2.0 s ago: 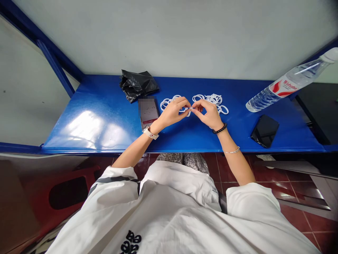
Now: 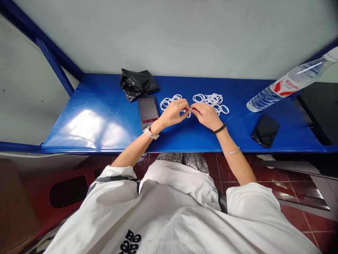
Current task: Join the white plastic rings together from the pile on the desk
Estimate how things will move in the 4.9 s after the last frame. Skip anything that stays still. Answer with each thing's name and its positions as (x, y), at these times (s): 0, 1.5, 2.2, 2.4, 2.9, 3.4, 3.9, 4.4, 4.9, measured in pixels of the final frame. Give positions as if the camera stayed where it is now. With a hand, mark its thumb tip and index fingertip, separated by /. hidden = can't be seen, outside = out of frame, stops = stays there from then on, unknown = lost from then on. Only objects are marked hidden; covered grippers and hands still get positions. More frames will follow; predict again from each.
white plastic ring: (189, 113) (189, 114) (189, 114) (189, 114) (188, 112) (177, 104) (177, 103) hidden hidden
left hand: (188, 110)/(187, 113) (189, 111)/(187, 114) (188, 111)/(187, 115) (188, 111)/(187, 115) (189, 111)/(189, 111) (179, 102)/(181, 103) (181, 99)/(180, 101) (171, 101)/(172, 101) (170, 102)/(172, 101)
right hand: (191, 109)/(189, 111) (192, 111)/(190, 114) (192, 110)/(190, 115) (192, 110)/(190, 114) (191, 109)/(190, 112) (200, 100)/(200, 105) (202, 105)/(196, 98) (202, 108)/(197, 107) (204, 107)/(200, 107)

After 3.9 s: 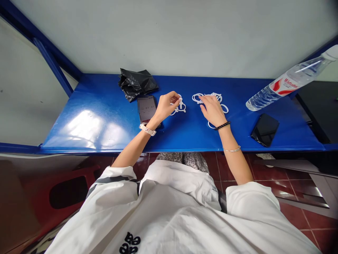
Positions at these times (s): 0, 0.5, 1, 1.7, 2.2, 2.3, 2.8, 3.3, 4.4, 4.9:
white plastic ring: (197, 98) (199, 103) (201, 102) (197, 104) (191, 110) (192, 111) (191, 115) (193, 104) (191, 111) (191, 111)
left hand: (180, 99)/(180, 101) (170, 101)/(171, 101) (169, 102)/(171, 101) (181, 100)/(181, 101) (196, 112)/(194, 111) (196, 111)/(194, 111) (197, 110)/(198, 112) (197, 109)/(193, 107) (190, 115)/(190, 116) (192, 114)/(190, 116)
right hand: (201, 105)/(196, 97) (201, 108)/(197, 106) (203, 107)/(199, 106) (198, 104)/(195, 105) (193, 108)/(187, 111) (193, 109)/(187, 111) (191, 108)/(186, 112) (197, 103)/(191, 101) (193, 111)/(194, 113) (192, 112)/(195, 113)

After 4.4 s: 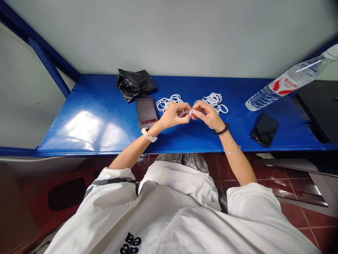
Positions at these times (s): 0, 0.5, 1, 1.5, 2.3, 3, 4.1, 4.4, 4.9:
white plastic ring: hidden hidden hidden hidden (195, 106) (190, 105) (185, 111) (184, 113) (184, 114)
left hand: (190, 115)/(189, 117) (191, 115)/(189, 117) (191, 116)/(190, 116) (192, 112)/(190, 110) (186, 109)/(188, 97) (193, 110)/(193, 100) (195, 113)/(190, 113) (191, 113)/(187, 114) (192, 114)/(186, 115)
right hand: (192, 111)/(193, 114) (192, 112)/(194, 113) (193, 112)/(193, 114) (195, 108)/(193, 111) (198, 108)/(196, 110) (193, 107)/(192, 103) (193, 110)/(193, 112) (190, 112)/(191, 114) (190, 113)/(191, 115)

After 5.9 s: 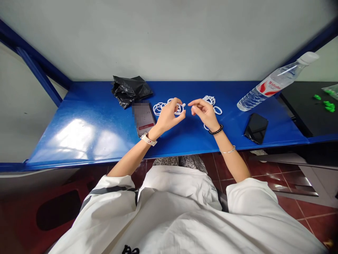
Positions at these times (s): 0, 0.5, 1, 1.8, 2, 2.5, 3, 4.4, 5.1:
white plastic ring: hidden hidden (211, 102) (186, 110) (185, 113) (184, 113) (184, 113) (183, 107) hidden
left hand: (184, 111)/(182, 107) (172, 108)/(174, 102) (175, 107)/(176, 98) (192, 113)/(190, 111) (191, 116)/(191, 112) (186, 115)/(186, 112) (185, 117)/(183, 112) (183, 111)/(182, 110) (164, 106)/(168, 107)
right hand: (191, 106)/(189, 107) (203, 104)/(200, 104) (207, 99)/(206, 102) (187, 113)/(188, 115) (188, 111)/(189, 109) (187, 111)/(186, 114) (186, 113)/(188, 116) (189, 106)/(190, 109) (206, 107)/(205, 109)

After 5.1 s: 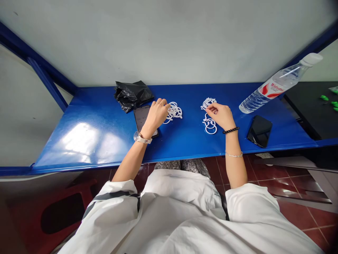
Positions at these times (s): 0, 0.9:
left hand: (165, 109)/(169, 110) (182, 114)/(187, 113)
right hand: (207, 110)/(206, 112) (203, 117)/(212, 120)

